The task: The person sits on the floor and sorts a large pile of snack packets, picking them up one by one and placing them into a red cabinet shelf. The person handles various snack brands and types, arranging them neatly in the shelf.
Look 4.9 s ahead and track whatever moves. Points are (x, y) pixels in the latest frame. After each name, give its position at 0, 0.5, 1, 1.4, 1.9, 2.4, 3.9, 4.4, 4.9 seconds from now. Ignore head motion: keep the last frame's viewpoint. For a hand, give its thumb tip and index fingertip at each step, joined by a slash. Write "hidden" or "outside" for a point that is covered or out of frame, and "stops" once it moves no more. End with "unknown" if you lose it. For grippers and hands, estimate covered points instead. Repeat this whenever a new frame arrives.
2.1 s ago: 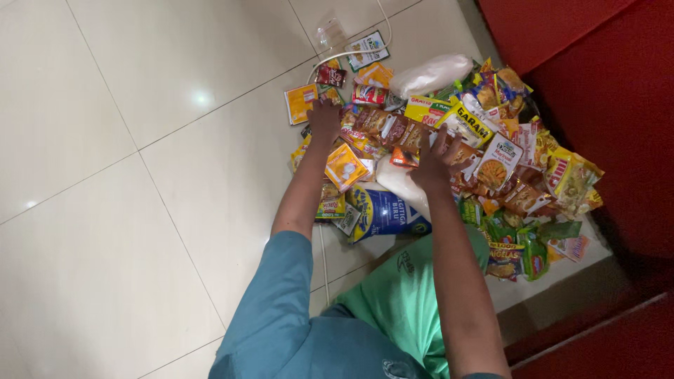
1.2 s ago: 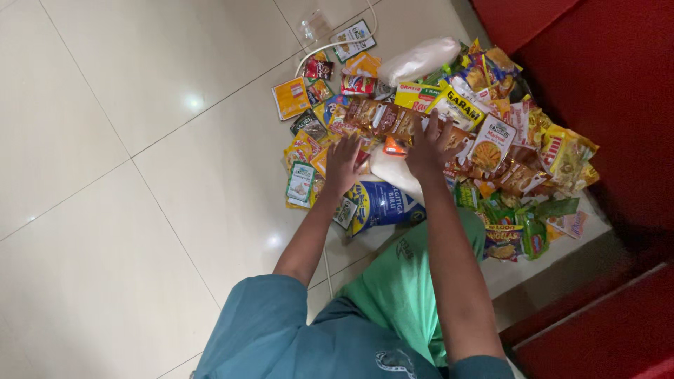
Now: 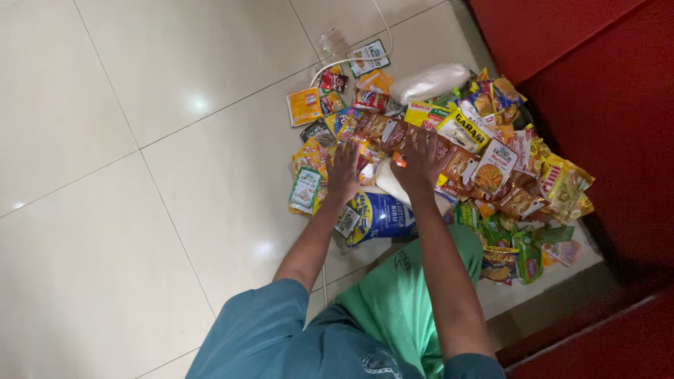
small red sachet: (361, 163) (361, 162) (415, 208) (499, 279) outside hidden hidden hidden hidden
left hand: (362, 173)/(355, 143) (364, 164)/(357, 140) (379, 185)/(382, 175) (479, 283)/(509, 263) outside outside (657, 303)/outside (631, 292)/(636, 281) outside
right hand: (392, 163)/(411, 130) (396, 167)/(411, 135) (432, 235)/(467, 193) (502, 310)/(536, 289) outside outside outside outside outside

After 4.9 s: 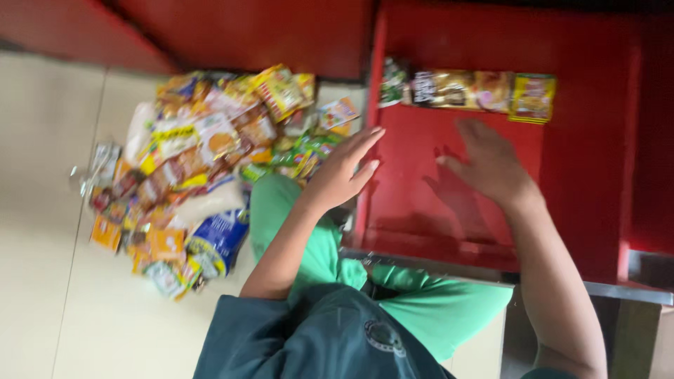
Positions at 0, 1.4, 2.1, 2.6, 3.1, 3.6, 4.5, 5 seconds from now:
small dark red sachet: (101, 198) (101, 198) (101, 198) (101, 198) (130, 208) (135, 219) (145, 240) (142, 240)
left hand: (376, 165)/(380, 128) (181, 245)/(157, 243) (183, 253)/(160, 249) (132, 233)/(112, 228) (138, 220)/(120, 209) (145, 250)/(124, 243) (153, 246)/(131, 239) (141, 251)/(128, 239)
right hand: (438, 162)/(457, 119) (203, 273)/(194, 246) (170, 251)/(156, 240) (164, 249)/(152, 239) (165, 248)/(154, 238) (164, 250)/(155, 239) (184, 260)/(173, 239) (184, 266)/(162, 242)

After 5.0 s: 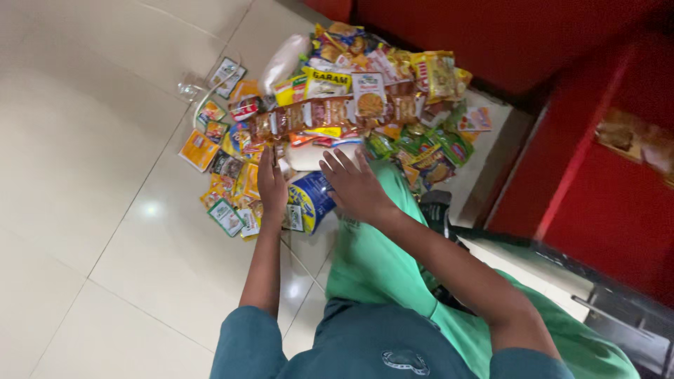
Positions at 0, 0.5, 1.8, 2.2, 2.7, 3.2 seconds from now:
small dark red sachet: (279, 154) (454, 125) hidden hidden hidden hidden
left hand: (276, 164)/(268, 147) (449, 133)/(455, 125) (627, 63)/(628, 61) (601, 58)/(601, 56) (594, 58)/(595, 58) (587, 86)/(583, 74)
right hand: (332, 196)/(323, 164) (486, 193)/(502, 150) (604, 181)/(624, 153) (595, 185)/(614, 157) (592, 188)/(614, 159) (590, 190)/(611, 161)

